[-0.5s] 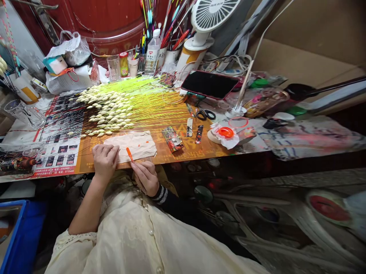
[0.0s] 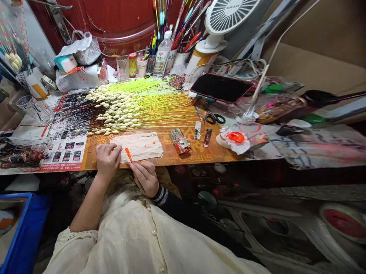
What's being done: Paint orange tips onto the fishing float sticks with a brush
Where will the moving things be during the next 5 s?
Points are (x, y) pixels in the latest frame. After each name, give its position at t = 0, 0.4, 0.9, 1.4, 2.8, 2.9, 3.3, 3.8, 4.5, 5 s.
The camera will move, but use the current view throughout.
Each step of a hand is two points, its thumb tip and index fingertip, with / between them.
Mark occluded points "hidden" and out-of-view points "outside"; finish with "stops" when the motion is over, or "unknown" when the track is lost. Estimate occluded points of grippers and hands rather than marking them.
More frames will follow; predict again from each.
orange-tipped paintbrush: (133, 164) (131, 163) (132, 163) (131, 165) (126, 163) (126, 163) (127, 164) (128, 167) (128, 179) (125, 173)
thin fishing float with cream body: (112, 158) (112, 159) (112, 158) (108, 159) (105, 157) (105, 157) (105, 157) (105, 154) outside hidden
left hand: (120, 151)/(122, 147) (120, 151)/(122, 147) (120, 151)/(122, 146) (116, 153)/(118, 145) (116, 153)/(118, 145) (116, 153)/(117, 145) (116, 153)/(118, 145) (117, 153)/(119, 145) outside unknown
right hand: (136, 173)/(131, 165) (135, 172)/(129, 163) (136, 172)/(131, 164) (134, 175)/(128, 166) (130, 173)/(123, 165) (130, 173)/(124, 165) (131, 174)/(126, 165) (134, 177)/(129, 170) (130, 183)/(123, 183) (129, 181)/(122, 177)

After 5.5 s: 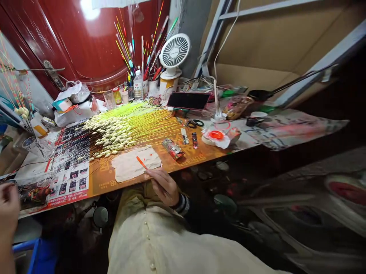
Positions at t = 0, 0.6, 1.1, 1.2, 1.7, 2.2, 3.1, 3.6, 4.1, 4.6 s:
orange-tipped paintbrush: (150, 173) (175, 161) (176, 165) (176, 166) (176, 165) (160, 156) (163, 164) (164, 164) (163, 153) (168, 151)
thin fishing float with cream body: hidden (113, 150) (109, 153) (108, 154) (109, 155) (124, 168) (122, 172) (120, 173) (120, 164) (128, 163)
left hand: (36, 176)/(38, 171) (102, 137)/(101, 138) (94, 146)/(95, 145) (97, 147)/(98, 148) (94, 150)/(95, 151) (99, 178)/(102, 176) (84, 189)/(89, 181) (78, 190)/(86, 183) (134, 167)/(138, 158) (149, 157)/(151, 153)
right hand: (154, 181)/(147, 173) (176, 163)/(169, 156) (176, 166)/(169, 159) (176, 167)/(169, 160) (176, 166)/(169, 159) (162, 168)/(159, 155) (160, 170)/(158, 159) (161, 170)/(158, 158) (163, 164)/(160, 150) (164, 160)/(164, 144)

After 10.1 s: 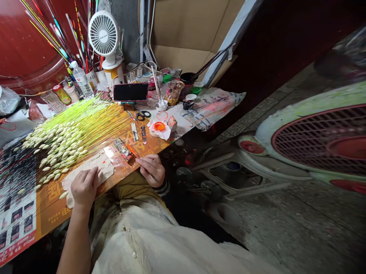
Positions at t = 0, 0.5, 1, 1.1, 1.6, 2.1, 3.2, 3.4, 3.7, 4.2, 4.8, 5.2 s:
orange-tipped paintbrush: hidden hidden (145, 156) (144, 157) (135, 169) (132, 168) (133, 167) (133, 167) (126, 174) (124, 174) (125, 178) (118, 180)

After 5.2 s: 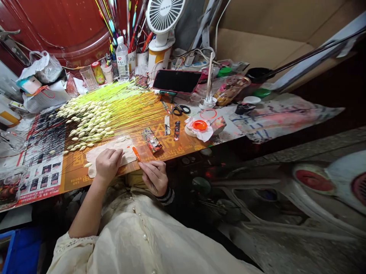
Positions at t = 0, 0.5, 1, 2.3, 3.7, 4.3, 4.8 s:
orange-tipped paintbrush: (141, 164) (141, 163) (143, 164) (135, 165) (127, 169) (121, 173) (120, 172)
thin fishing float with cream body: (99, 161) (99, 162) (98, 162) (90, 165) (91, 167) (90, 170) (90, 171)
left hand: (122, 154)/(123, 152) (123, 154)/(123, 152) (121, 154)/(122, 152) (107, 162)/(108, 158) stops
right hand: (144, 172)/(141, 164) (143, 172)/(139, 163) (145, 172)/(142, 165) (138, 175)/(134, 167) (132, 180)/(126, 170) (126, 183)/(119, 175) (125, 181)/(117, 174)

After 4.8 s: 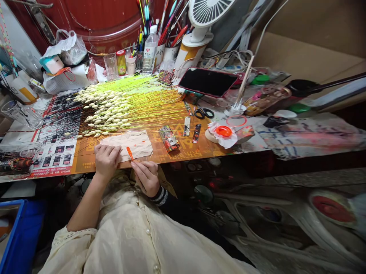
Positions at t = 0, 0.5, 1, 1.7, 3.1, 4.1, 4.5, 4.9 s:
orange-tipped paintbrush: (134, 162) (136, 163) (127, 164) (127, 164) (121, 166) (115, 167) (115, 167) hidden
thin fishing float with cream body: (104, 156) (103, 157) (97, 159) (97, 159) (94, 160) (91, 162) stops
left hand: (121, 151)/(122, 148) (118, 151)/(119, 148) (113, 153)/(114, 149) (112, 153)/(112, 149) (109, 154)/(110, 149) (105, 157)/(106, 149) stops
right hand: (137, 172)/(132, 163) (138, 173)/(135, 165) (130, 173)/(125, 165) (131, 173)/(126, 165) (125, 175)/(118, 167) (121, 176)/(112, 169) (120, 176)/(112, 169) unknown

